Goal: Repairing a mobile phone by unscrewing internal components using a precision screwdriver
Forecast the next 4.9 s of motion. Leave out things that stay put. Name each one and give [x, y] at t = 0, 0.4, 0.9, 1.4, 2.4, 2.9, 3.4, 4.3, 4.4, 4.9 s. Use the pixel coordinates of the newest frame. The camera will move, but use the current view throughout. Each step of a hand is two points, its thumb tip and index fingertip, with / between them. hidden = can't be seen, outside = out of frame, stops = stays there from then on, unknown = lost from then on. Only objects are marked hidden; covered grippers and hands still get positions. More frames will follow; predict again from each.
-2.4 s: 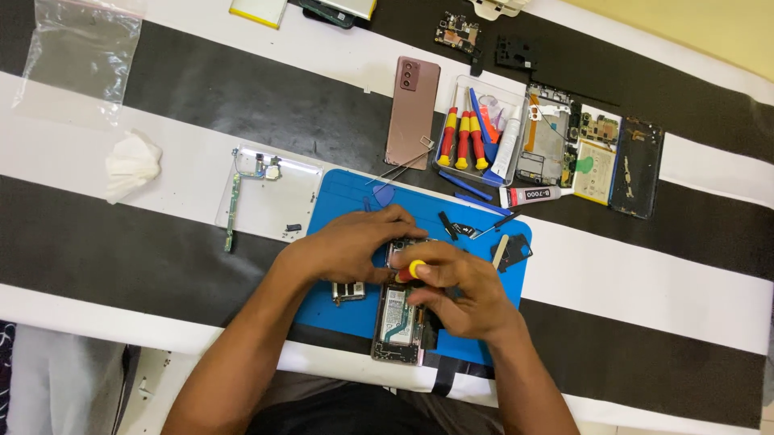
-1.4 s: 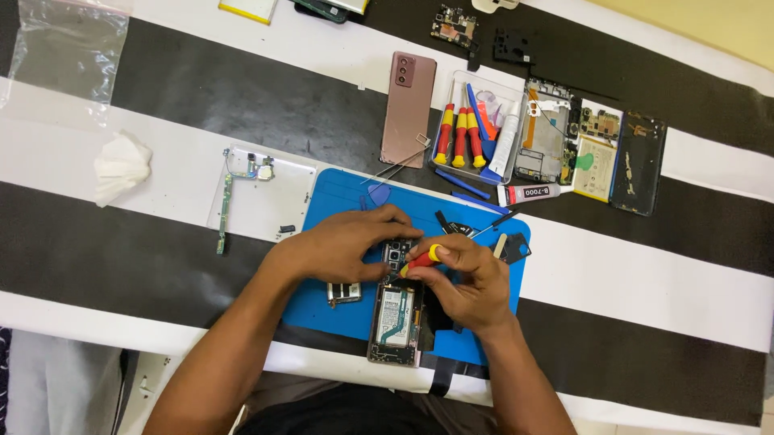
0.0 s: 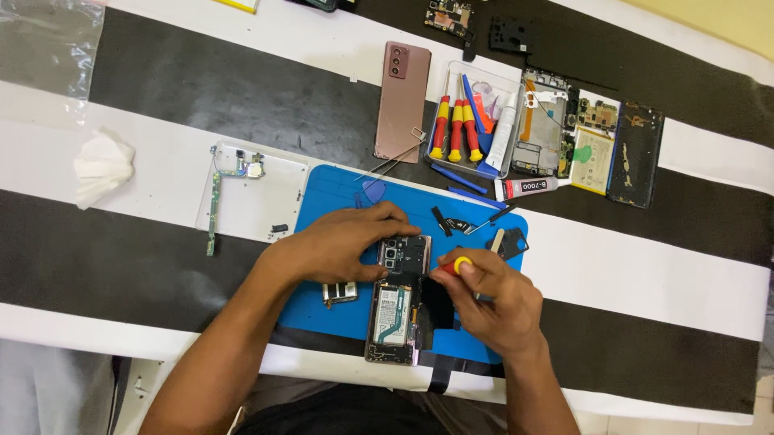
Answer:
red and yellow precision screwdriver: [452, 267] [464, 254] [463, 258] [449, 255] [459, 248] [467, 248] [464, 250] [464, 249] [456, 253] [438, 263]
left hand: [383, 276]/[420, 233] [382, 277]/[414, 235] [383, 277]/[413, 235] [378, 277]/[414, 236] [383, 284]/[420, 234] [399, 275]/[416, 235] [406, 282]/[416, 235] [378, 279]/[413, 237] stops
right hand: [437, 279]/[464, 270] [464, 254]/[492, 243] [463, 259]/[504, 245] [460, 254]/[492, 233] [473, 247]/[497, 234] [479, 245]/[507, 229] [476, 249]/[506, 229] [475, 248]/[506, 228] [466, 254]/[500, 234] [447, 267]/[484, 251]

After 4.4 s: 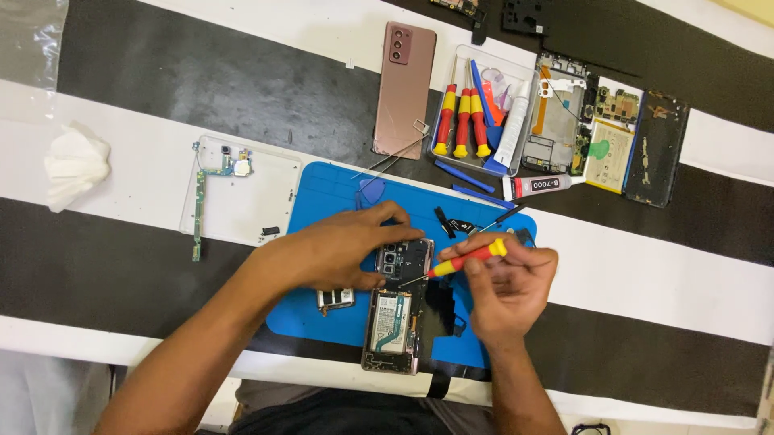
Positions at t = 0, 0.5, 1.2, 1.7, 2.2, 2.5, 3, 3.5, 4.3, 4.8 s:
red and yellow precision screwdriver: [461, 261] [441, 273] [442, 276] [453, 268] [455, 268] [456, 266] [457, 266] [445, 275] [450, 273] [458, 270]
left hand: [375, 285]/[414, 241] [377, 282]/[415, 239] [376, 284]/[414, 240] [372, 294]/[413, 239] [375, 292]/[413, 237] [377, 291]/[414, 238] [375, 291]/[410, 240] [372, 288]/[411, 239] [379, 290]/[399, 270] [388, 290]/[391, 283]
right hand: [471, 261]/[509, 242] [450, 277]/[492, 262] [451, 277]/[492, 267] [465, 269]/[506, 256] [466, 268]/[507, 255] [468, 268]/[508, 253] [469, 266]/[511, 254] [454, 278]/[496, 265] [462, 276]/[505, 263] [470, 273]/[516, 263]

